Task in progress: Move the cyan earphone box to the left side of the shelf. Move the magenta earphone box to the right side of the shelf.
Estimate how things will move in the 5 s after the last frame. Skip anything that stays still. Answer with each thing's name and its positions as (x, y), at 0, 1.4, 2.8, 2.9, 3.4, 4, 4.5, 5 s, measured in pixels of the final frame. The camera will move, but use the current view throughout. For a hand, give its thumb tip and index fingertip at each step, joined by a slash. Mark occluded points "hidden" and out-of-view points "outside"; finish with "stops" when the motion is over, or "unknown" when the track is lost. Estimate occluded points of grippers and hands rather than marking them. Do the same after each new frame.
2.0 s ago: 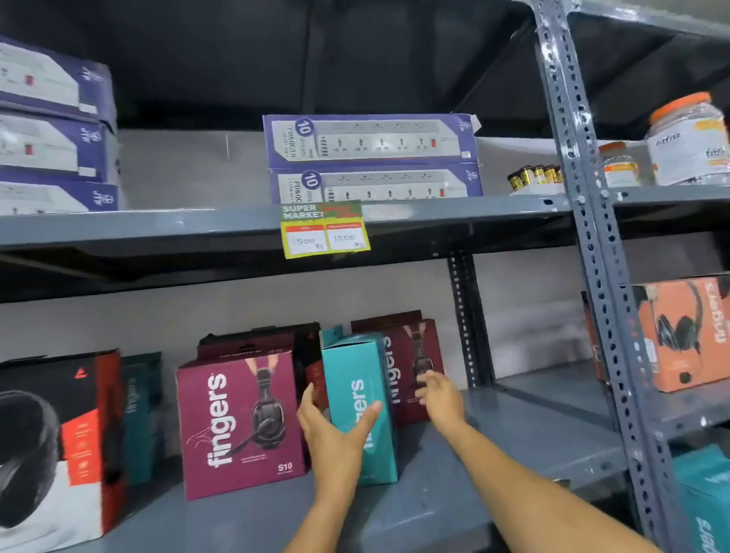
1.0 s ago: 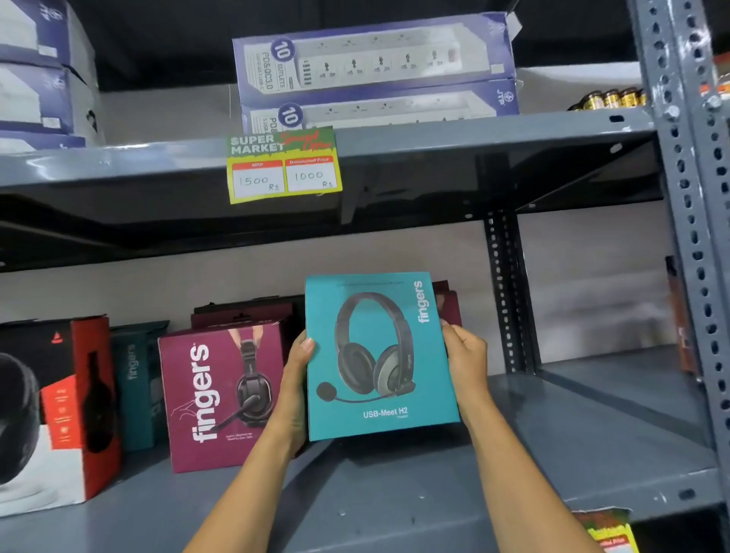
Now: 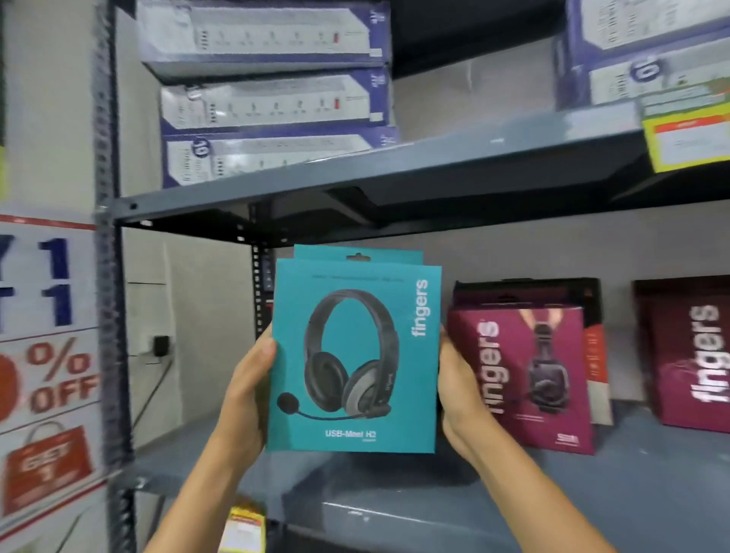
cyan Fingers headset box: (355, 353) (239, 378) stops
magenta Fingers headset box: (522, 377) (522, 377) (520, 373) (522, 372) (634, 389) outside outside outside
left hand: (276, 345)/(307, 329) (202, 362)/(186, 331) (460, 330)/(471, 326) (457, 328)/(469, 324) (557, 357)/(544, 319) outside/(703, 341) (584, 356)/(575, 314) (319, 345)/(300, 343)
right hand: (431, 324)/(397, 338) (300, 327)/(290, 329) (608, 339)/(601, 323) (610, 338)/(593, 319) outside/(706, 372) outside outside (394, 377)/(419, 340)

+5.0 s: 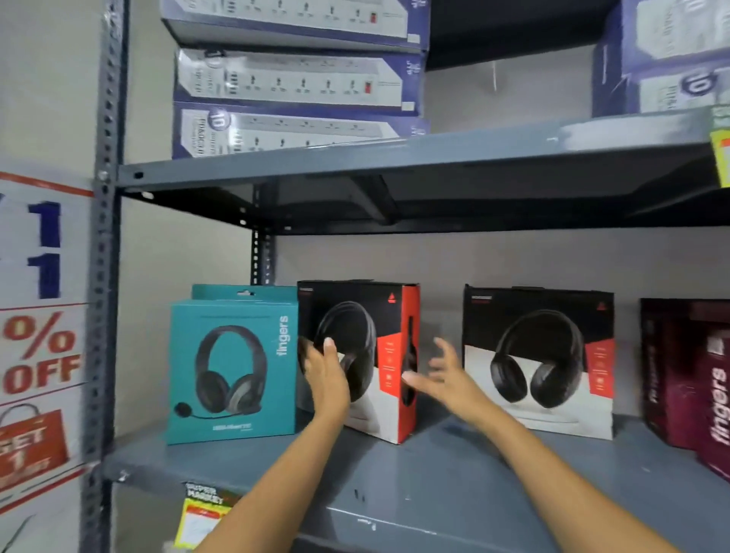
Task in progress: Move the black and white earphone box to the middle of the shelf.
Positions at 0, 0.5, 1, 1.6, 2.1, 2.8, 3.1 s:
black and white Rockerz headphone box: (355, 358) (384, 361) (443, 350) (454, 352) (534, 381) (571, 384) (571, 384)
left hand: (326, 340)/(304, 336) (311, 354)/(328, 361) (369, 340)/(378, 330) (377, 344)/(392, 336) (446, 361)/(479, 374) (448, 359)/(446, 339) (278, 355)/(256, 317)
right hand: (404, 379)/(429, 342) (426, 420)/(432, 376) (522, 385)/(499, 366) (531, 377)/(511, 361) (642, 392)/(606, 398) (705, 386)/(678, 372) (488, 339)/(476, 330)

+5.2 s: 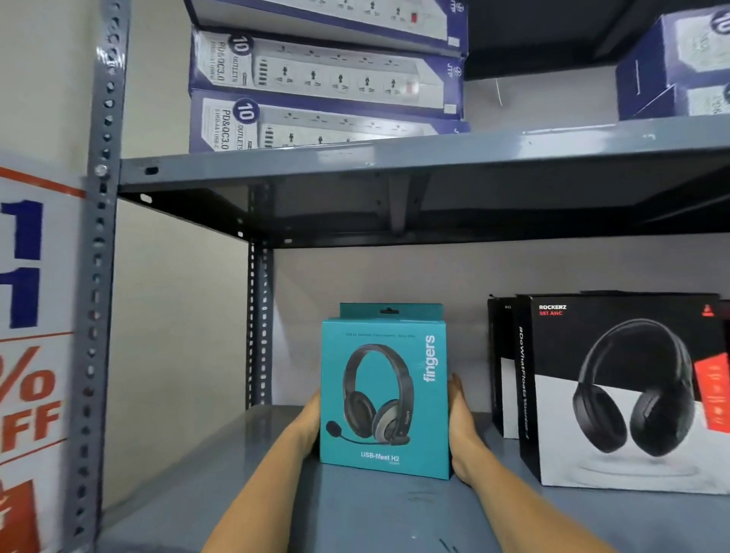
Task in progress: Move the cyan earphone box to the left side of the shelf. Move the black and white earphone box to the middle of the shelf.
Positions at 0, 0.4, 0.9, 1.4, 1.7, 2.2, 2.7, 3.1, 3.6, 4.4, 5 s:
cyan Fingers headset box: (383, 396) (374, 387) (365, 405) (363, 407) (345, 406) stops
black and white Rockerz headphone box: (630, 391) (630, 391) (630, 391) (630, 391) (630, 391) (630, 391) (612, 392) (588, 383) (579, 387) (590, 395) (591, 397)
left hand: (343, 381)/(350, 405) (326, 376)/(340, 397) (318, 399)/(329, 427) (304, 396)/(322, 420) (276, 368)/(292, 352) (548, 342)/(520, 300) (529, 378)/(529, 393) (501, 375)/(533, 394) (490, 399)/(520, 411) (495, 406)/(529, 418) (486, 397)/(520, 408)
right hand: (447, 377)/(423, 389) (423, 369)/(404, 388) (430, 390)/(401, 416) (440, 392)/(410, 407) (476, 391)/(463, 366) (635, 327)/(619, 301) outside/(697, 417) (652, 388)/(622, 407) (653, 392)/(628, 413) (675, 403)/(658, 430) (684, 405)/(673, 433)

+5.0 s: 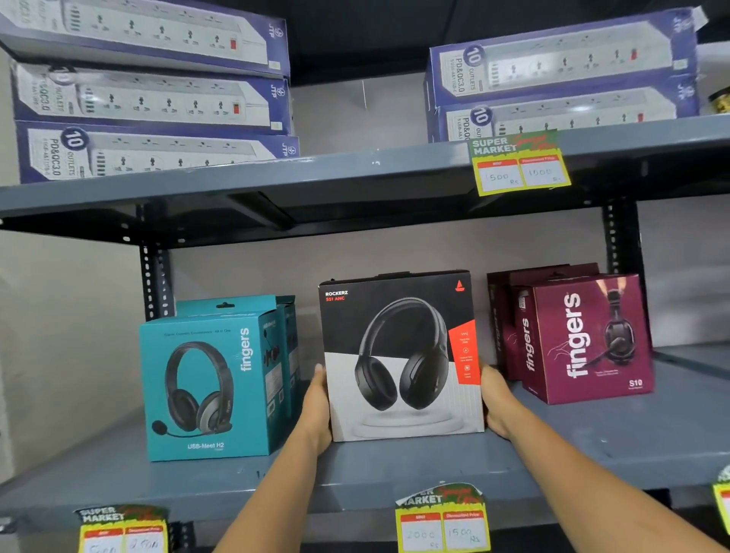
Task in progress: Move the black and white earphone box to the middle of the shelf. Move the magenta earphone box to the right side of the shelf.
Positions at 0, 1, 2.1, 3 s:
magenta Fingers headset box: (587, 339) (546, 341) (516, 346) (523, 351)
left hand: (323, 365)/(354, 371) (533, 329)/(512, 323) (504, 339)/(536, 351) (511, 350)/(548, 363)
right hand: (468, 355)/(454, 377) (671, 291)/(659, 275) (603, 337)/(587, 349) (627, 346)/(607, 358)

